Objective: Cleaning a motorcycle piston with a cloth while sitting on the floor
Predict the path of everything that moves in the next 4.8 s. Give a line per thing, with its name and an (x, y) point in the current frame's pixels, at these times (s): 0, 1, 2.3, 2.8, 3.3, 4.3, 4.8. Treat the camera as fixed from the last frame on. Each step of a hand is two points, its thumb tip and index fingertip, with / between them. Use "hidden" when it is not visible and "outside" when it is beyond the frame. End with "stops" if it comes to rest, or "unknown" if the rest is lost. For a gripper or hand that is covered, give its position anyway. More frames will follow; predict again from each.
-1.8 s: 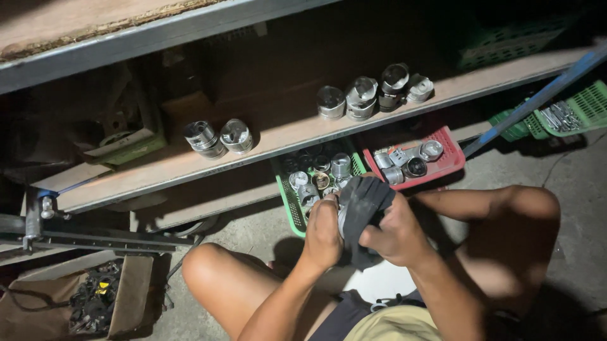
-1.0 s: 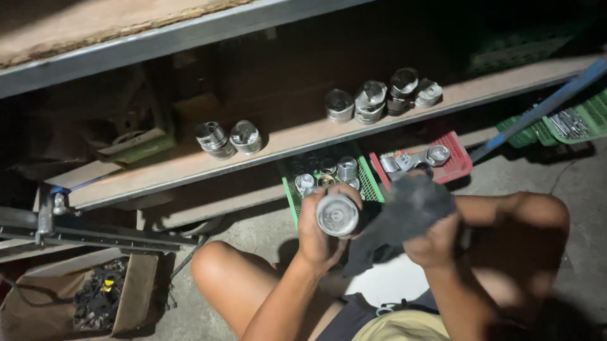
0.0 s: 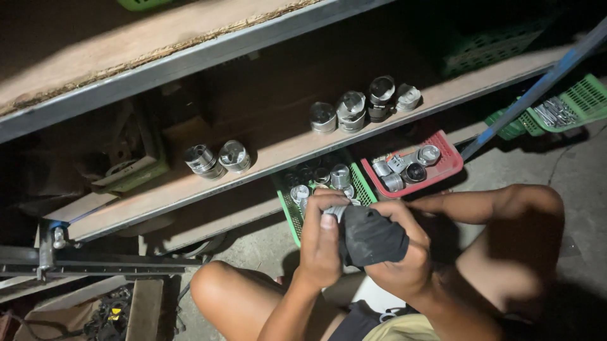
silver metal piston: (338, 218) (329, 220) (339, 225) (336, 223) (334, 226) (327, 214) (324, 216)
dark grey cloth: (371, 237) (351, 225) (358, 223) (357, 221) (356, 218) (348, 206) (348, 206)
left hand: (331, 216)/(346, 203) (304, 203)/(340, 202) (326, 207)/(347, 215) (320, 207)/(337, 203) (313, 208)/(330, 199) (312, 209)/(316, 191) (301, 208)/(311, 195)
right hand: (361, 240)/(361, 223) (333, 233)/(344, 219) (348, 232)/(350, 226) (344, 231)/(344, 223) (344, 227)/(341, 220) (341, 226)/(335, 209) (325, 224)/(326, 199)

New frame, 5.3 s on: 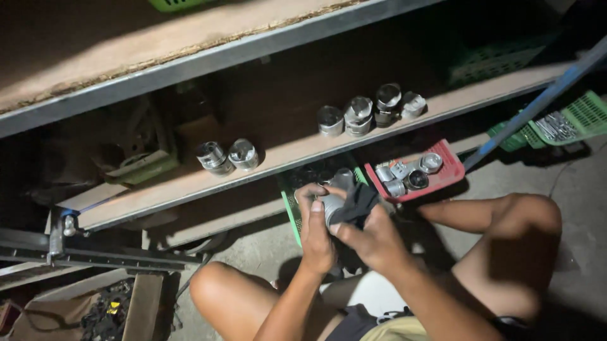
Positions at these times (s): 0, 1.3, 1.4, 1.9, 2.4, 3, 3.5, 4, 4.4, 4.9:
silver metal piston: (332, 211) (311, 210) (312, 211) (320, 208) (328, 222) (331, 226) (336, 228) stops
dark grey cloth: (356, 208) (347, 238) (344, 240) (363, 234) (356, 244) (354, 247) (355, 253) (360, 252) (365, 247) (359, 247)
left hand: (317, 203)/(324, 194) (290, 204)/(313, 197) (291, 207)/(313, 195) (301, 210)/(319, 180) (294, 194)/(341, 210) (303, 191)/(343, 216) (309, 192)/(346, 219) (312, 194)/(349, 223) (312, 194)/(349, 221) (309, 196)/(346, 216)
right hand: (323, 227)/(327, 195) (332, 242)/(340, 220) (329, 243)/(334, 226) (366, 237)/(350, 207) (341, 238)/(353, 239) (349, 239)/(347, 231) (350, 249)/(353, 245) (357, 251)/(362, 243) (365, 245)/(360, 233) (353, 245)/(352, 234)

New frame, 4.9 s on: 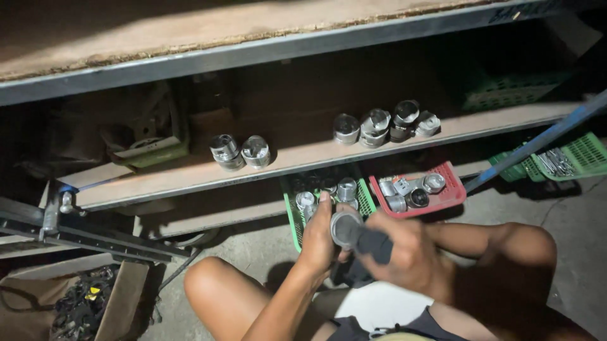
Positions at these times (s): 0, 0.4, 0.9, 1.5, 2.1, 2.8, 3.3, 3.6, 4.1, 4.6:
silver metal piston: (346, 229) (343, 228) (340, 225) (340, 227) (338, 225) (337, 215) (351, 214) (355, 220) (370, 228) (352, 229)
dark grey cloth: (369, 249) (369, 241) (368, 243) (363, 253) (364, 241) (368, 252) (400, 247) (406, 236) (388, 230) (401, 239)
left hand: (321, 194)/(355, 218) (315, 196)/(354, 221) (311, 195)/(349, 215) (314, 196)/(348, 217) (317, 195)/(349, 215) (319, 202)/(342, 200) (364, 233)/(349, 194) (369, 243)/(355, 204) (369, 252)/(372, 220) (344, 236)/(356, 210)
right hand: (362, 247)/(364, 235) (360, 234)/(366, 233) (362, 236)/(367, 228) (361, 252)/(362, 238) (364, 241)/(363, 221) (374, 258)/(369, 243) (411, 243)/(398, 218) (436, 259)/(444, 238) (389, 233)/(373, 211) (386, 245)/(396, 207)

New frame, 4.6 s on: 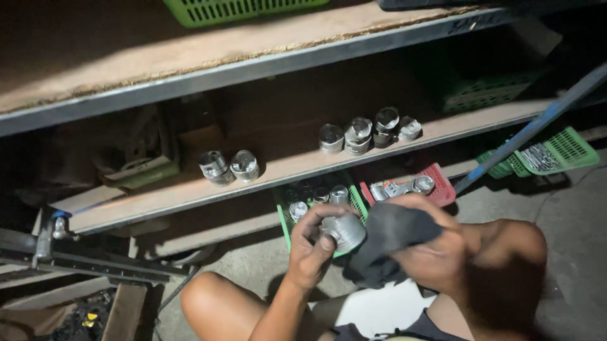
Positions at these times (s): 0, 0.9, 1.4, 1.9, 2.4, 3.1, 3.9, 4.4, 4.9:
silver metal piston: (342, 233) (340, 227) (336, 234) (336, 233) (334, 235) (345, 220) (347, 225) (342, 230) (340, 239)
dark grey cloth: (391, 240) (360, 232) (357, 241) (357, 241) (356, 243) (370, 233) (380, 234) (371, 240) (366, 238)
left hand: (334, 240)/(347, 214) (323, 222)/(336, 208) (322, 224)/(338, 214) (319, 219)/(335, 212) (321, 218)/(340, 215) (353, 233)/(345, 199) (327, 213)/(352, 210) (327, 221)/(351, 213) (332, 244)/(348, 223)
right hand: (377, 246)/(383, 208) (345, 242)/(346, 235) (348, 242)/(343, 234) (345, 248)/(344, 241) (349, 243)/(344, 244) (366, 234)/(355, 226) (368, 243)/(369, 219) (355, 246)/(352, 244) (352, 245)/(350, 243)

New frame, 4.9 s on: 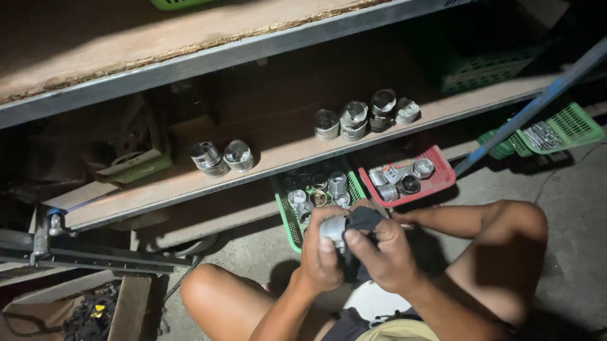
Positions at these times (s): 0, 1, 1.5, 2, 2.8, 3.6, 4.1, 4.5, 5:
silver metal piston: (335, 232) (340, 226) (343, 223) (341, 221) (338, 218) (344, 237) (333, 228) (333, 228) (325, 223)
dark grey cloth: (362, 229) (363, 237) (366, 234) (350, 237) (356, 238) (406, 239) (401, 248) (391, 267) (343, 248)
left hand: (327, 237)/(343, 215) (327, 217)/(347, 213) (332, 225)/(349, 210) (321, 204)/(342, 211) (330, 221)/(346, 217) (341, 259)/(346, 208) (328, 248)/(334, 199) (332, 248)/(334, 199) (318, 209)/(334, 212)
right hand: (348, 237)/(346, 235) (356, 238)/(353, 222) (350, 240)/(356, 231) (344, 243)/(349, 230) (340, 238)/(344, 217) (391, 247)/(386, 211) (386, 248)/(374, 227) (372, 284)/(362, 258) (347, 261)/(350, 257)

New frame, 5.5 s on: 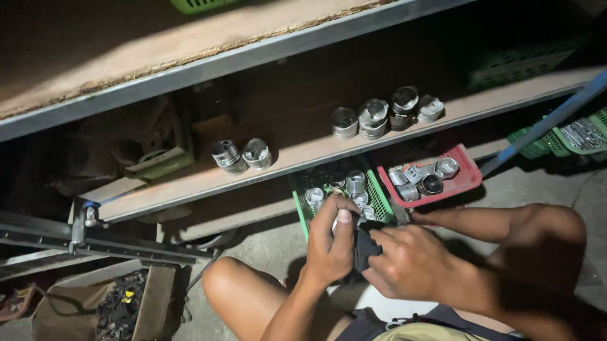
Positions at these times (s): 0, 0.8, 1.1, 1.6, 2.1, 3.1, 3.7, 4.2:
silver metal piston: (345, 224) (337, 204) (350, 202) (361, 220) (346, 207) (344, 206) (342, 205) (360, 223)
dark grey cloth: (366, 246) (399, 246) (394, 247) (380, 257) (364, 239) (359, 243) (371, 223) (384, 228)
left hand: (346, 213)/(358, 214) (312, 193)/(335, 182) (326, 208)/(335, 177) (365, 243)/(353, 193) (350, 204)/(353, 188) (324, 196)/(342, 190) (307, 188)/(345, 189) (353, 205)/(373, 199)
right hand: (368, 268)/(386, 267) (426, 246)/(401, 234) (406, 255)/(390, 253) (389, 268)/(379, 274) (365, 245)/(364, 236) (356, 243)/(362, 251) (381, 233)/(399, 231) (384, 233)/(383, 228)

